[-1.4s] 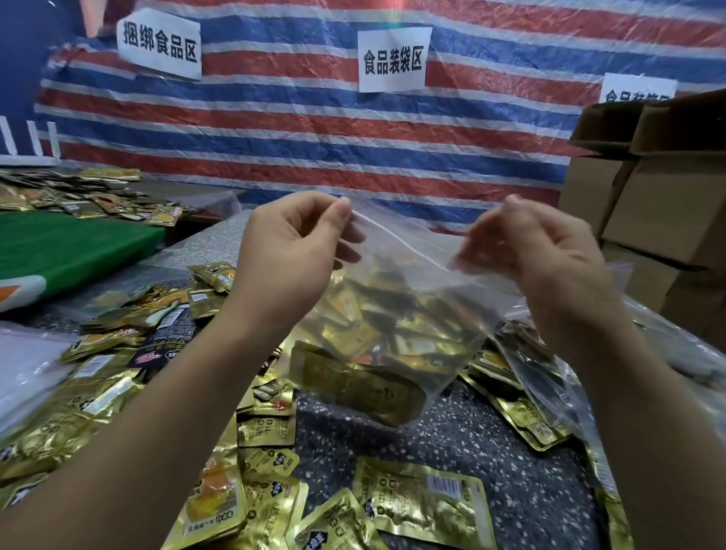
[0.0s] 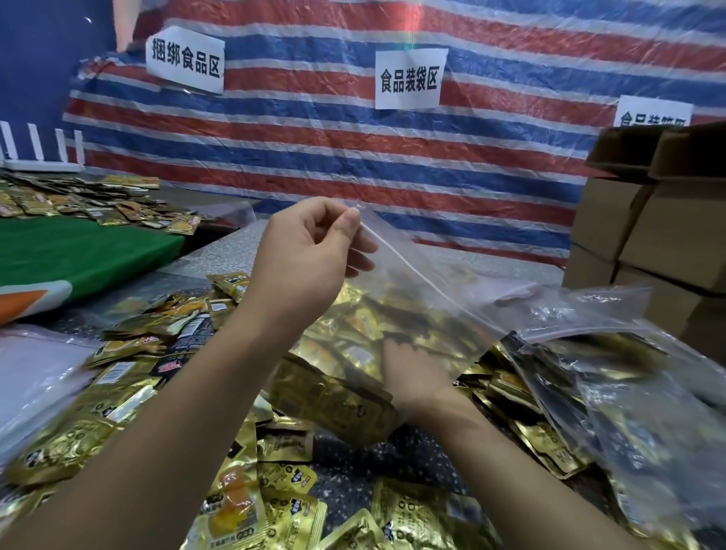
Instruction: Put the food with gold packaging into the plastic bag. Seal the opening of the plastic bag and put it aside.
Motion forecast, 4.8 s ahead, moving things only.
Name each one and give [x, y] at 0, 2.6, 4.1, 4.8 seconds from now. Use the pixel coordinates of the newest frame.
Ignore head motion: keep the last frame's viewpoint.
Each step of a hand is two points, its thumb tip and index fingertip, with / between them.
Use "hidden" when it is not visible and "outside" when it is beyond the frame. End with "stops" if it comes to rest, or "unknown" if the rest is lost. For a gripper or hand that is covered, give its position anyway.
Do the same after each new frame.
clear zip plastic bag: [380, 323] [410, 364] [410, 361] [389, 361]
bundle of gold snack packets: [331, 401] [363, 431] [372, 427] [368, 424]
bundle of gold snack packets with orange picture: hidden [432, 285] [544, 207] [456, 292]
left hand: [349, 210]/[365, 230] [363, 239]/[381, 261] [408, 280]/[407, 291] [401, 265]/[409, 284]
right hand: [358, 391]/[384, 352] [432, 276]/[411, 280] [555, 202]/[538, 182] [452, 312]/[446, 268]

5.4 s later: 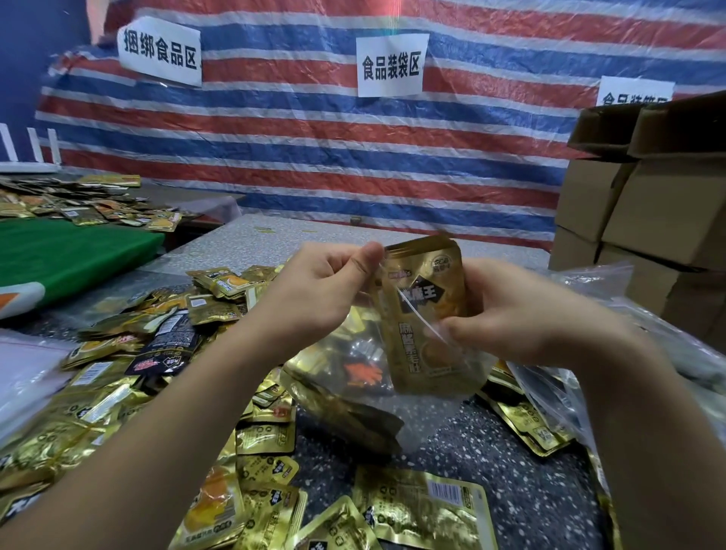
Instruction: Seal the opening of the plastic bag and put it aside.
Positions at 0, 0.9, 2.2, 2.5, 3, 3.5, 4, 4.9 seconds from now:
clear zip plastic bag: [369, 357] [378, 370] [417, 351] [422, 355] [424, 358] [425, 361] stops
bundle of gold snack packets: [343, 411] [355, 419] [409, 430] [412, 433] stops
bundle of gold snack packets with orange picture: [431, 315] [404, 354] [420, 379] [425, 380] [428, 384] [430, 390] stops
left hand: [379, 244]/[397, 285] [403, 266]/[402, 297] [390, 242]/[402, 261] [404, 250]/[409, 264] [403, 258]/[415, 270] [407, 266]/[417, 275] [411, 262]/[420, 273] [413, 266]/[420, 275]
right hand: [428, 326]/[421, 314] [394, 325]/[415, 325] [410, 258]/[418, 267] [418, 258]/[426, 275] [419, 263]/[418, 271] [417, 262]/[417, 276] [421, 258]/[418, 278] [416, 264]/[419, 278]

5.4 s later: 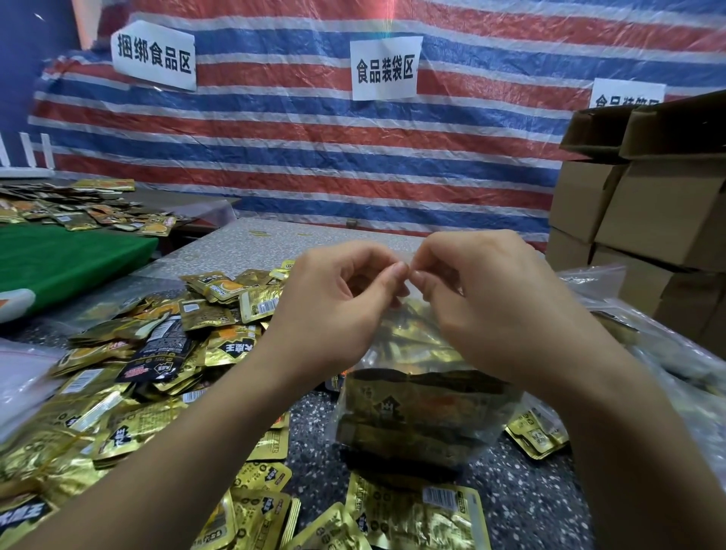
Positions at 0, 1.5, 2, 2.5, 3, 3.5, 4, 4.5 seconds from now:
clear zip plastic bag: [420, 370] [396, 347] [361, 312] [350, 315] [357, 310] [354, 324] [357, 335] [363, 328]
bundle of gold snack packets: [405, 443] [360, 427] [328, 400] [315, 408] [326, 392] [312, 408] [319, 407] [332, 390]
bundle of gold snack packets with orange picture: [424, 400] [396, 381] [353, 350] [337, 352] [346, 346] [343, 363] [352, 369] [366, 342]
left hand: [402, 270]/[417, 277] [375, 235]/[386, 255] [319, 195]/[332, 206] [303, 187]/[317, 200] [308, 197]/[322, 215] [324, 210]/[339, 228] [341, 220]/[356, 237] [312, 198]/[318, 198]
right hand: [410, 268]/[408, 283] [424, 261]/[437, 283] [449, 262]/[454, 277] [447, 259]/[457, 273] [458, 263]/[455, 275] [411, 276]/[420, 284] [375, 296]/[399, 299] [358, 296]/[357, 314]

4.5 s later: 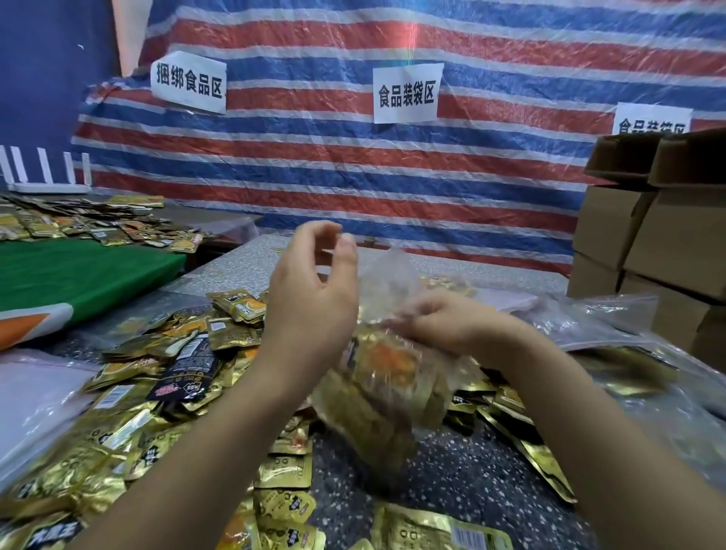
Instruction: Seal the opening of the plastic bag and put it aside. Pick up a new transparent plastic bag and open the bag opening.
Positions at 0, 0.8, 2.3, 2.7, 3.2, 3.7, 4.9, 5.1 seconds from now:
clear zip plastic bag: [391, 357] [437, 298] stops
bundle of gold snack packets: [361, 422] [384, 280] stops
bundle of gold snack packets with orange picture: [395, 372] [426, 288] stops
clear zip plastic bag: hidden hidden hidden [128, 445] [423, 434] [428, 442] [406, 373] [424, 393]
left hand: [348, 230]/[354, 230] [344, 242]/[357, 245] [75, 388]/[65, 397] [199, 299]/[209, 310] [433, 417]/[426, 356] [392, 352]/[392, 361] [349, 313]/[338, 336] [419, 342]/[401, 318]
right hand: [386, 324]/[385, 343] [438, 300]/[428, 312] [391, 353]/[392, 376] [389, 339]/[375, 377] [405, 355]/[395, 379] [394, 348]/[387, 365] [444, 339]/[450, 359] [439, 334]/[442, 349]

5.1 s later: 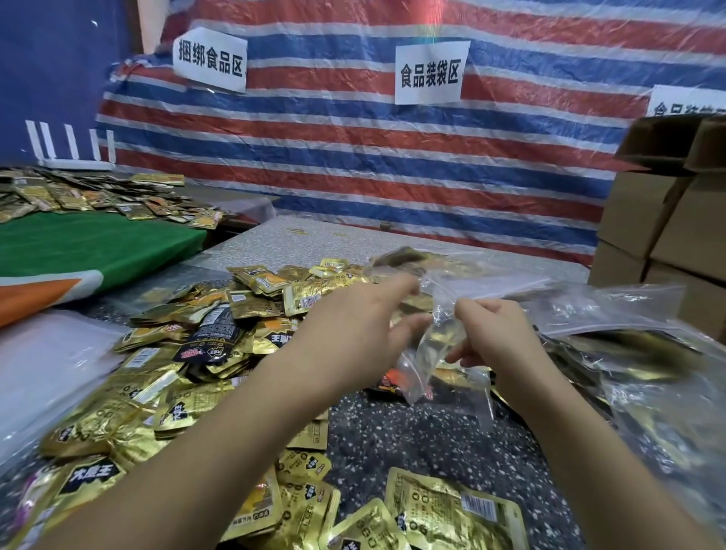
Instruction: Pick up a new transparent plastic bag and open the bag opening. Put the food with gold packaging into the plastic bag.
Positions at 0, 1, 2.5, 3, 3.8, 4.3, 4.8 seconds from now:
clear zip plastic bag: [440, 365] [442, 397] [411, 380] [363, 365] [441, 357] [442, 358] [444, 389]
bundle of gold snack packets with barcode: [318, 295] [318, 295] hidden hidden [445, 256] [427, 298] [447, 339]
left hand: [439, 313]/[421, 291] [401, 356]/[391, 366] [323, 325]/[329, 335] [316, 334]/[317, 345] [375, 298]/[337, 329] [393, 294]/[372, 321] [392, 321]/[389, 328]
right hand: [457, 310]/[459, 324] [457, 318]/[449, 307] [412, 266]/[410, 289] [318, 308]/[306, 285] [453, 274]/[440, 251] [434, 326]/[420, 294] [457, 347]/[454, 348]

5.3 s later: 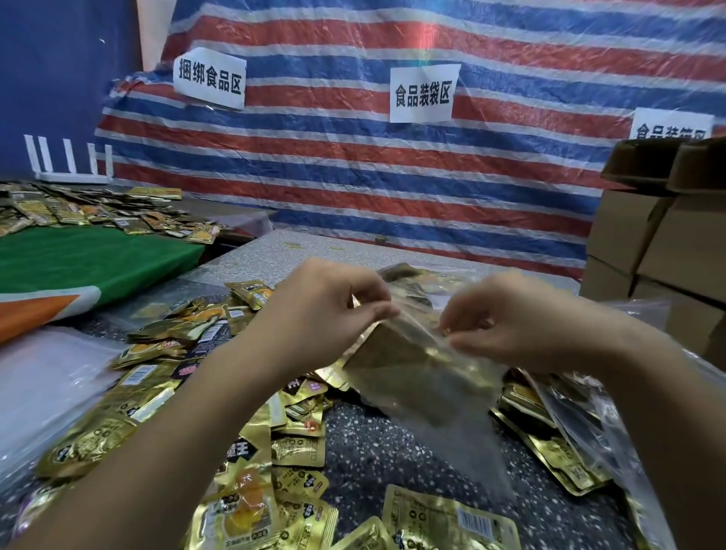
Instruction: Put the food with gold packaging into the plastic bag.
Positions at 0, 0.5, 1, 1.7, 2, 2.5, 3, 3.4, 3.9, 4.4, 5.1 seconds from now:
clear zip plastic bag: [431, 391] [412, 370] [382, 382] [382, 390] [384, 397] [394, 380] [393, 387] [390, 392] [394, 390] [393, 377] [405, 368]
bundle of gold snack packets with barcode: [408, 374] [387, 438] [378, 428] [376, 429] [378, 431] [378, 433] [377, 438] [375, 441] [377, 437] [370, 455] [383, 456]
bundle of gold snack packets with pink lettering: hidden hidden hidden hidden [376, 313] [467, 214] [427, 258] [423, 311] [432, 334] [379, 402] [386, 425]
left hand: [396, 307]/[393, 306] [392, 274]/[385, 285] [372, 340]/[355, 350] [366, 331]/[353, 344] [370, 336]/[368, 346] [372, 316]/[382, 318] [378, 310]/[385, 308] [377, 301]/[376, 309] [376, 298]/[365, 282] [376, 276]/[372, 269] [379, 237]/[375, 246]
right hand: [438, 339]/[441, 345] [463, 227]/[476, 281] [404, 304]/[397, 307] [404, 312]/[407, 314] [413, 331]/[409, 326] [465, 225]/[453, 216] [438, 276]/[422, 260] [442, 325]/[419, 303] [452, 345]/[428, 331] [418, 311]/[438, 332] [412, 274]/[429, 297]

